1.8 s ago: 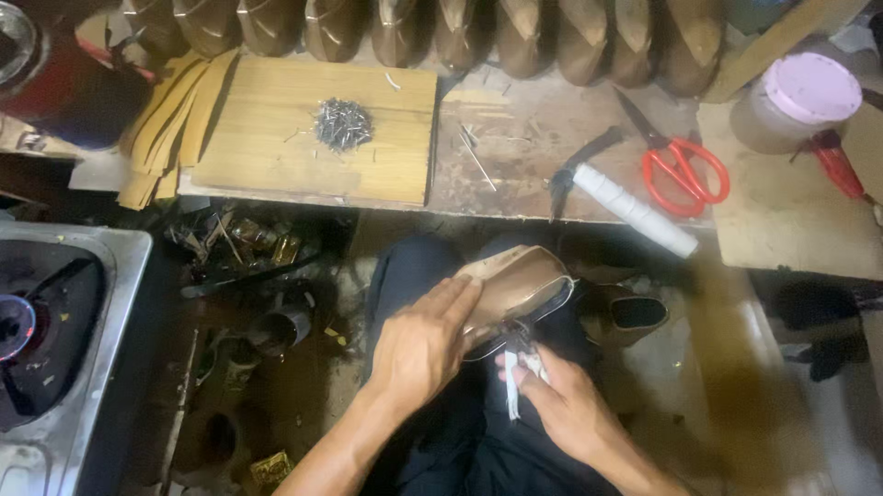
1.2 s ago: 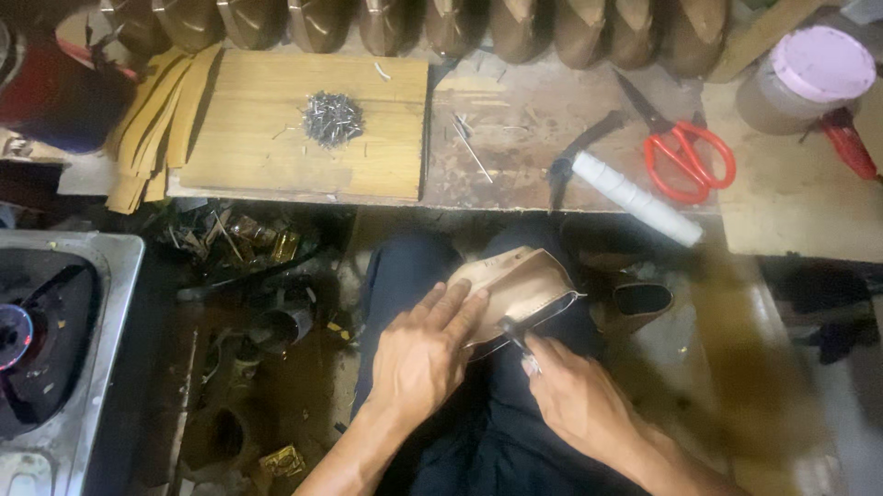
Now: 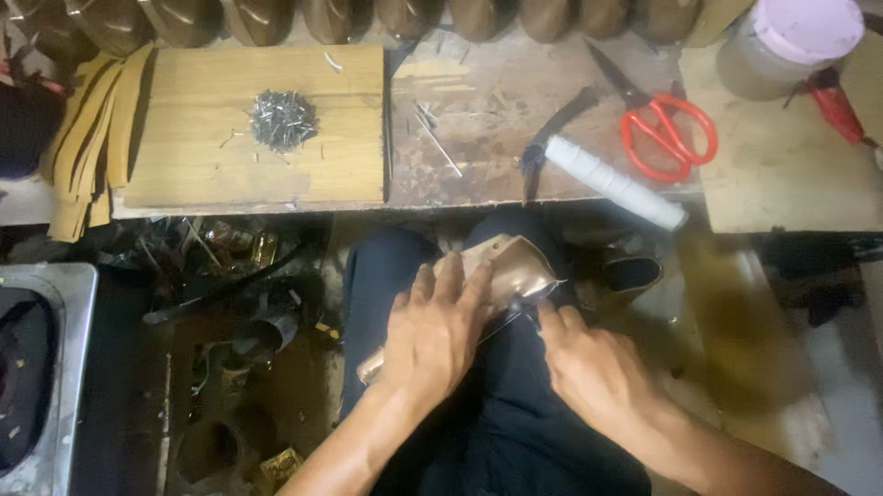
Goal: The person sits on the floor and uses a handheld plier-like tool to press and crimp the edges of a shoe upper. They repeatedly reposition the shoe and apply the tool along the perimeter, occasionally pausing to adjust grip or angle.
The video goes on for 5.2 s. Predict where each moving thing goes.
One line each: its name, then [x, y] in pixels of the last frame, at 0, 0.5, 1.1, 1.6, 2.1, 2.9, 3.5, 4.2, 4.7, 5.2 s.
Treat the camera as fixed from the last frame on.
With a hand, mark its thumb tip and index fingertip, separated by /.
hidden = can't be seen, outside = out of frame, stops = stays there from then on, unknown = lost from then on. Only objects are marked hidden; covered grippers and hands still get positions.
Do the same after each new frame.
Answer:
brown shoe upper on a last: [486, 287] [476, 287] [465, 297] [458, 306] [457, 307] [464, 305] [465, 301] [459, 299] [457, 305] [459, 308]
pliers with white-wrapped handles: [541, 324] [580, 340] [517, 345] [468, 382] [467, 373] [468, 375] [485, 365] [488, 343] [492, 341] [490, 391]
left hand: [479, 306]/[481, 258] [475, 311]/[469, 252] [427, 361]/[429, 284] [421, 378]/[419, 314] [417, 368]/[426, 308] [436, 345]/[443, 304] [441, 346]/[442, 306] [433, 342]/[428, 313] [415, 338]/[425, 304] [434, 373]/[422, 299]
right hand: [559, 351]/[553, 312] [521, 329]/[522, 310] [519, 364]/[518, 371] [475, 409]/[465, 378] [481, 391]/[466, 347] [486, 394]/[469, 347] [494, 387]/[489, 369] [487, 362]/[498, 353] [494, 352]/[505, 338] [466, 386]/[479, 371]

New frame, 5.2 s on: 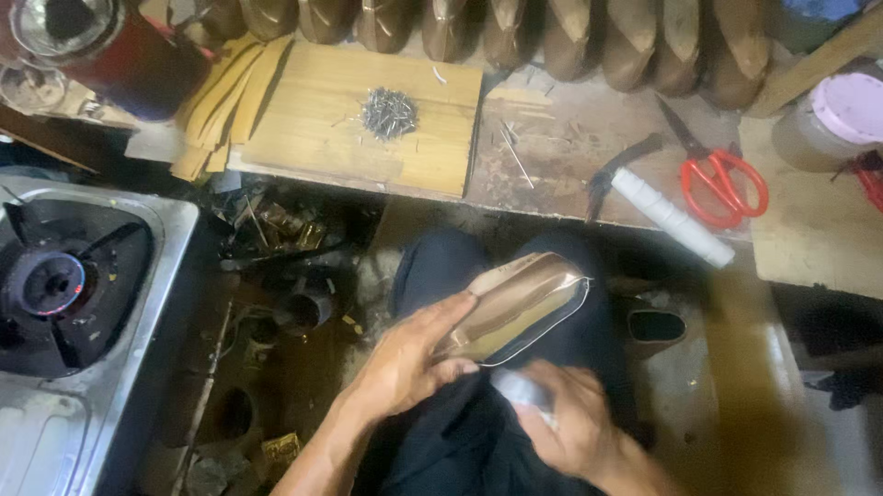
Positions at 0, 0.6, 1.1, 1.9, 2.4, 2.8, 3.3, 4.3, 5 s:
brown shoe upper on a last: [502, 313] [499, 310] [499, 311] [488, 308] [488, 308] [488, 308] [488, 308] [521, 292] [520, 322]
pliers with white-wrapped handles: [524, 393] [508, 380] [503, 400] [480, 373] [487, 373] [483, 369] [481, 372] [557, 346] [509, 391]
left hand: [467, 370]/[469, 298] [459, 364]/[463, 293] [463, 365]/[463, 292] [352, 363]/[310, 295] [407, 434]/[383, 356] [406, 429]/[385, 353] [420, 407]/[399, 338] [544, 301]/[566, 243] [455, 363]/[456, 313]
right hand: [502, 383]/[516, 372] [501, 393]/[519, 373] [499, 400]/[516, 388] [478, 384]/[491, 370] [488, 387]/[494, 362] [486, 386]/[492, 361] [485, 385]/[491, 361] [539, 351]/[541, 329] [504, 405]/[493, 378]

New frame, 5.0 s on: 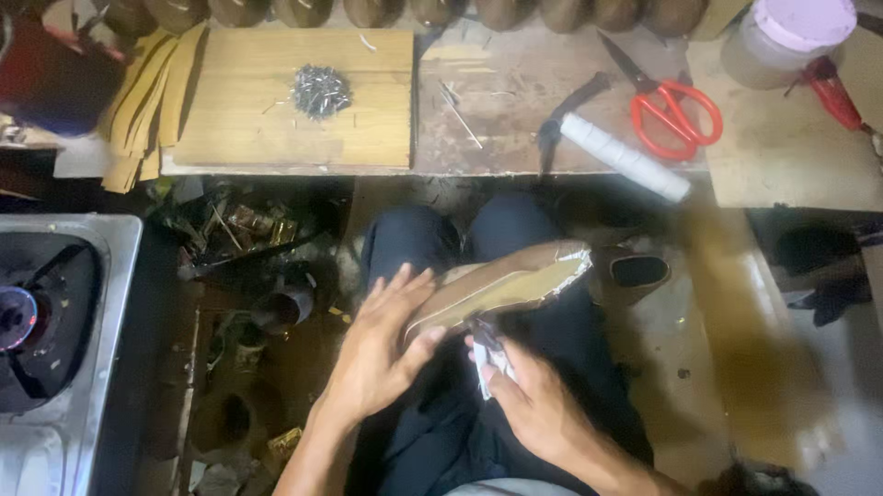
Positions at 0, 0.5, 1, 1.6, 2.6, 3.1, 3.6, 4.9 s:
brown shoe upper on a last: [494, 287] [479, 272] [478, 276] [485, 268] [484, 271] [492, 267] [492, 261] [501, 258]
pliers with white-wrapped handles: [491, 355] [496, 335] [487, 337] [491, 339] [517, 318] [512, 328] [516, 311] [553, 300]
left hand: [433, 337]/[427, 287] [437, 331]/[435, 294] [444, 333]/[438, 300] [462, 317]/[462, 266] [460, 306]/[464, 256] [472, 302]/[473, 246] [476, 276]/[477, 231] [487, 284]/[498, 219]
right hand: [487, 370]/[475, 345] [497, 348]/[493, 329] [506, 371]/[486, 310] [498, 362]/[496, 317] [534, 340]/[525, 297] [509, 342]/[497, 325] [523, 326]/[515, 286] [519, 285]/[526, 282]

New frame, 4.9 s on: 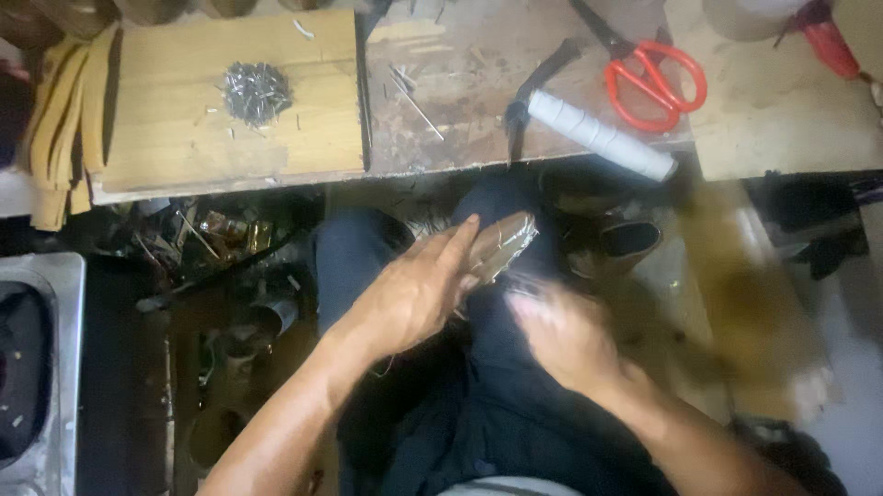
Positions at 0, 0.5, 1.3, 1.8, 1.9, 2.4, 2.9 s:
brown shoe upper on a last: [480, 252] [468, 244] [446, 255] [450, 255] [447, 259] [473, 359] [441, 323]
pliers with white-wrapped handles: [535, 296] [501, 277] [491, 298] [466, 303] [487, 299] [504, 314] [526, 275]
left hand: [468, 281]/[472, 212] [452, 288]/[446, 212] [367, 313]/[368, 277] [372, 313]/[372, 279] [364, 318]/[367, 282] [430, 407]/[425, 325] [444, 403]/[453, 330]
right hand: [498, 285]/[506, 279] [495, 289]/[510, 289] [489, 312]/[494, 315] [468, 312]/[481, 309] [490, 320]/[498, 307] [488, 348]/[489, 301] [498, 293]/[496, 280]

